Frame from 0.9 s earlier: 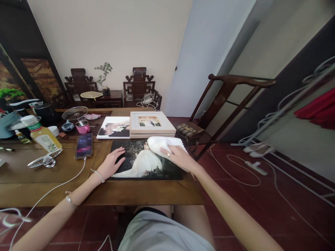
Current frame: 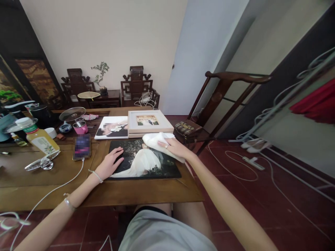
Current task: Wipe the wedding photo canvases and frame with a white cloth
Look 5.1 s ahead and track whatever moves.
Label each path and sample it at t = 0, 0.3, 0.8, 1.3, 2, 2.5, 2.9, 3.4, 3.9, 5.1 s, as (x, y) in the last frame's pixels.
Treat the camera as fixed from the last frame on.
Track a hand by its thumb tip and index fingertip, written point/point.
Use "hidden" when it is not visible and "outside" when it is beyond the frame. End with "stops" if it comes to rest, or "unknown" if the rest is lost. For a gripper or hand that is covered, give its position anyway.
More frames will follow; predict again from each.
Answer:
folded white cloth: (159, 143) (163, 159) (159, 153) (158, 151) (149, 147) (151, 168) (147, 155) (144, 147) (140, 166) (145, 164)
right hand: (158, 143)/(158, 146) (164, 170)/(165, 173) (158, 157)/(162, 163) (153, 160)/(153, 162) (143, 151)/(144, 153) (143, 186)/(140, 183) (140, 164)/(141, 164) (135, 154)/(136, 154) (132, 179)/(135, 179) (137, 176)/(138, 175)

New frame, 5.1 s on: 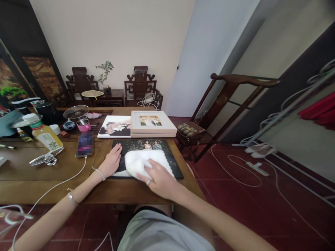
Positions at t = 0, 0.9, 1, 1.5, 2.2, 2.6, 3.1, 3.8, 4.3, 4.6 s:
folded white cloth: (147, 164) (143, 164) (151, 155) (123, 139) (160, 143) (166, 159) (165, 155) (163, 160) (157, 150) (154, 143)
right hand: (139, 175)/(140, 174) (141, 174)/(143, 176) (144, 158)/(147, 163) (116, 136)/(120, 138) (158, 140)/(158, 143) (168, 168)/(171, 174) (163, 160)/(168, 166) (162, 169)/(166, 175) (153, 151)/(157, 157) (148, 144)/(151, 148)

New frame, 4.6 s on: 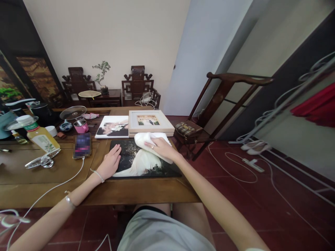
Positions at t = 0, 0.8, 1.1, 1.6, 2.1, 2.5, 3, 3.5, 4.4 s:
folded white cloth: (151, 143) (147, 148) (145, 143) (146, 172) (137, 143) (143, 163) (142, 150) (130, 157) (125, 141)
left hand: (120, 156)/(123, 148) (120, 156)/(123, 148) (120, 156)/(123, 148) (120, 156)/(123, 149) (120, 156)/(123, 149) (120, 156)/(123, 149) (120, 156)/(123, 148) (112, 145)/(115, 140) (122, 156)/(125, 149)
right hand: (146, 143)/(149, 148) (140, 150)/(144, 154) (138, 144)/(141, 148) (140, 186)/(145, 187) (131, 142)/(134, 146) (133, 173)/(140, 176) (133, 151)/(137, 155) (120, 173)/(122, 170) (121, 135)/(123, 139)

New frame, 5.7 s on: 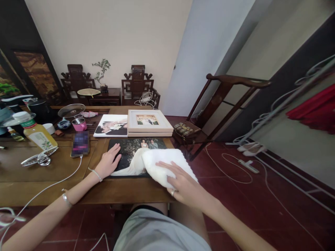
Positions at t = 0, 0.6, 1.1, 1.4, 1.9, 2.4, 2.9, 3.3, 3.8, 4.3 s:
folded white cloth: (166, 167) (160, 150) (162, 161) (154, 144) (162, 177) (149, 144) (150, 177) (142, 154) (139, 149) (143, 170)
right hand: (171, 186)/(166, 188) (165, 165)/(154, 163) (172, 180)/(160, 181) (158, 154)/(149, 153) (173, 199)/(158, 202) (149, 156)/(141, 152) (154, 200)/(139, 196) (142, 167)/(133, 164) (138, 161)/(129, 159) (146, 189)/(133, 184)

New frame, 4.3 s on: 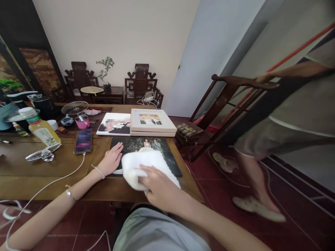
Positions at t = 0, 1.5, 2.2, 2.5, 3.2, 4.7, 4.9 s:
folded white cloth: (146, 169) (137, 141) (159, 142) (165, 144) (162, 157) (157, 144) (160, 157)
right hand: (148, 189)/(135, 183) (139, 148)/(133, 149) (159, 151)/(154, 151) (166, 154)/(159, 153) (168, 171)/(160, 171) (160, 154)/(153, 155) (165, 174)/(155, 173)

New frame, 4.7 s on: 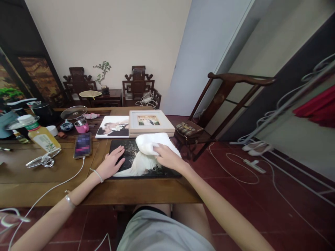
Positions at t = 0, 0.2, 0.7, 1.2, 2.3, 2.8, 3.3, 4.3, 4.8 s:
folded white cloth: (155, 145) (159, 158) (152, 157) (149, 148) (143, 144) (152, 177) (141, 148) (133, 142) (129, 140)
left hand: (125, 159)/(127, 150) (125, 159)/(127, 150) (125, 159)/(127, 150) (125, 159)/(126, 150) (124, 159)/(126, 150) (124, 159)/(126, 150) (119, 150)/(121, 143) (123, 157)/(126, 150) (123, 158)/(126, 150)
right hand: (159, 155)/(152, 156) (164, 175)/(154, 174) (158, 172)/(148, 171) (149, 159)/(141, 158) (141, 154)/(135, 153) (162, 198)/(148, 194) (138, 159)/(132, 157) (136, 145)/(132, 146) (132, 142)/(129, 143)

